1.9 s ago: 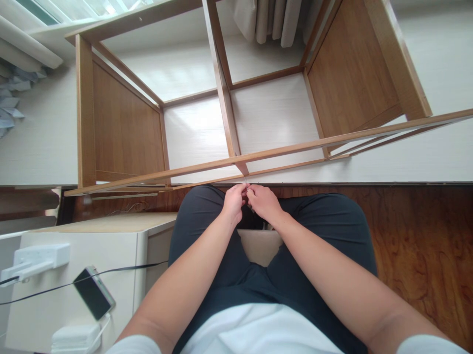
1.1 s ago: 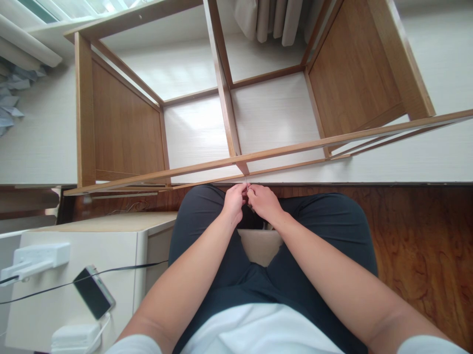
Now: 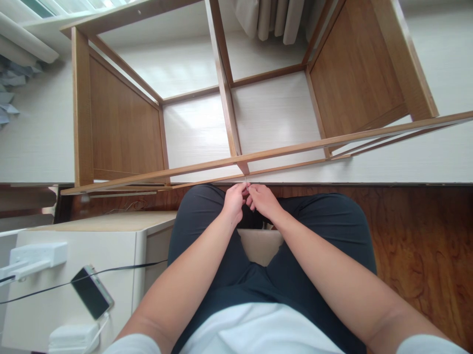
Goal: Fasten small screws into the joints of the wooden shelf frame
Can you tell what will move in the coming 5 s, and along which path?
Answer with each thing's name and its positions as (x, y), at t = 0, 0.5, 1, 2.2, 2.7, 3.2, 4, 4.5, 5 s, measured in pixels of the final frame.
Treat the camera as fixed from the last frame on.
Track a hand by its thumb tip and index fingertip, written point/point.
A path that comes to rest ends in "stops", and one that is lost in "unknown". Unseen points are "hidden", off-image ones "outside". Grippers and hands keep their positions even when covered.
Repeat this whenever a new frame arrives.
left hand: (249, 181)/(250, 186) (249, 181)/(250, 186) (249, 181)/(249, 185) (249, 181)/(250, 185) (252, 185)/(251, 188) (255, 194)/(259, 191) (244, 183)/(250, 183) (242, 180)/(248, 179) (241, 181)/(247, 179)
right hand: (248, 187)/(244, 197) (248, 188)/(244, 197) (248, 190)/(243, 195) (246, 191)/(250, 191) (245, 193)/(248, 197) (248, 199)/(249, 213) (235, 186)/(241, 203) (232, 185)/(239, 202) (232, 182)/(237, 201)

